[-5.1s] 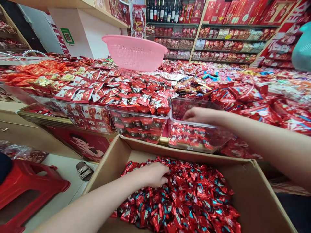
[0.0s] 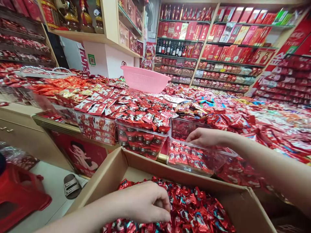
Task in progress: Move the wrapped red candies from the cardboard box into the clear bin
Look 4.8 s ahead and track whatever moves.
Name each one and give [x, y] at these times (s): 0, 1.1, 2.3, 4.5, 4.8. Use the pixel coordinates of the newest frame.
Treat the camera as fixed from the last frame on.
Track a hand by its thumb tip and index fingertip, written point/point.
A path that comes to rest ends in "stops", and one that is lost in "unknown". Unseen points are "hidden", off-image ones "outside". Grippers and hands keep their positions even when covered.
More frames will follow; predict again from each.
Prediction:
red and blue wrapped candy: hidden [180, 201] [213, 159] hidden hidden
red wrapped candy with white print: hidden hidden [172, 202] [172, 210] [172, 211]
left hand: [169, 225]/[171, 221] [174, 206]/[177, 198] [178, 195]/[175, 191] [173, 204]/[177, 203] [173, 205]/[177, 203]
right hand: [188, 146]/[189, 149] [181, 207]/[180, 205] [220, 169]/[217, 161] [192, 146]/[193, 143] [190, 145]/[192, 143]

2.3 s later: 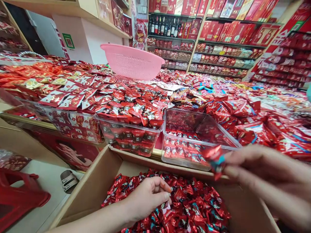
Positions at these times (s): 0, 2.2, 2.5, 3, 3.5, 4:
red wrapped candy with white print: [166, 206] [167, 215] [167, 215] [166, 218] [166, 192] [167, 192]
left hand: [173, 197]/[170, 192] [167, 208]/[172, 205] [168, 208]/[172, 205] [169, 207]/[172, 205] [166, 183]/[168, 178] [168, 187]/[163, 176]
right hand: [224, 173]/[221, 162] [188, 138]/[189, 134] [186, 137]/[188, 135] unknown

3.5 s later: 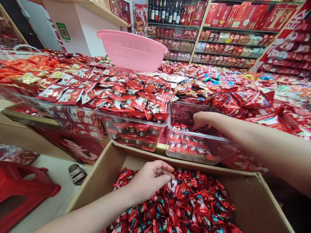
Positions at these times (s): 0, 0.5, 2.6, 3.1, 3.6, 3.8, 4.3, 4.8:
red and blue wrapped candy: hidden hidden hidden hidden hidden hidden [177, 200] [168, 212]
left hand: [172, 177]/[173, 172] [175, 181]/[168, 170] [169, 232]/[178, 222] [159, 225]/[163, 217] [153, 225]/[162, 212] [151, 211]/[155, 211] [179, 190]/[177, 189] [183, 190]/[175, 199]
right hand: [192, 129]/[196, 129] [182, 189]/[181, 180] [189, 134]/[190, 130] unknown

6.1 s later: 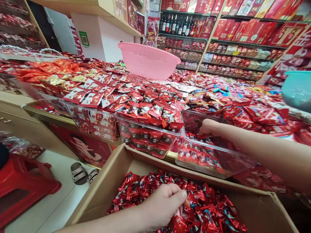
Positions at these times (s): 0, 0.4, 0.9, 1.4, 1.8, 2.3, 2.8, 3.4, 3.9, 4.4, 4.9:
red and blue wrapped candy: [179, 219] [178, 208] [181, 185] [191, 193] [190, 188] [242, 134] hidden hidden hidden hidden hidden
left hand: [186, 190]/[187, 208] [182, 187]/[183, 196] [182, 180]/[177, 175] [193, 204]/[192, 204] [194, 200]/[182, 184] [196, 197]/[185, 194] [186, 217]/[189, 213] [173, 227]/[177, 217] [165, 232]/[170, 222] [180, 211]/[175, 206] [194, 199]/[190, 196]
right hand: [199, 135]/[202, 136] [194, 128]/[198, 130] [203, 128]/[211, 131] [202, 203]/[197, 202] [195, 210]/[193, 196] [240, 147]/[243, 145] [196, 133]/[194, 133] [199, 130]/[199, 130] outside/[184, 209] [195, 219]/[193, 220] [203, 196]/[200, 196]

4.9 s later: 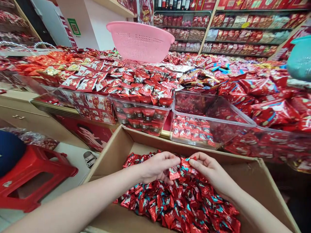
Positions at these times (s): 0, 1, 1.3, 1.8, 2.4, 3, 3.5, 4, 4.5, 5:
red and blue wrapped candy: [174, 173] [173, 178] [171, 176] [175, 175] [174, 177] [169, 163] [170, 163] [170, 157] [173, 160] hidden
left hand: [181, 163]/[180, 162] [177, 168]/[176, 171] [177, 167]/[175, 169] [180, 165]/[179, 167] [179, 170]/[179, 171] [173, 154]/[176, 155] [174, 153]/[174, 155] [173, 149]/[171, 152] [175, 153]/[170, 157] [168, 165]/[172, 151]
right hand: [190, 161]/[190, 163] [187, 173]/[186, 171] [188, 177]/[184, 172] [207, 107]/[216, 108] [206, 129]/[210, 127] [207, 128]/[207, 129] [209, 127]/[209, 133] [201, 119]/[200, 121] [175, 175]/[168, 165] [203, 107]/[207, 107]

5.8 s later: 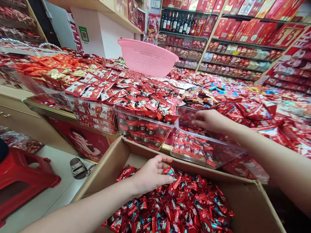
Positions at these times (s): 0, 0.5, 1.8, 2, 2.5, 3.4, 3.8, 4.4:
red wrapped candy with white print: hidden hidden [192, 186] [185, 185] [191, 122] hidden hidden hidden
left hand: [175, 181]/[172, 163] [161, 201]/[168, 195] [190, 187]/[185, 176] [188, 185]/[183, 169] [184, 200]/[186, 195] [180, 204]/[185, 205] [178, 206]/[183, 204] [153, 174]/[154, 168]
right hand: [193, 123]/[196, 123] [195, 219]/[190, 224] [192, 194]/[189, 180] [194, 197]/[190, 192] [190, 122]/[193, 123] [182, 125]/[179, 127] [183, 129]/[181, 132] [197, 170]/[188, 167]

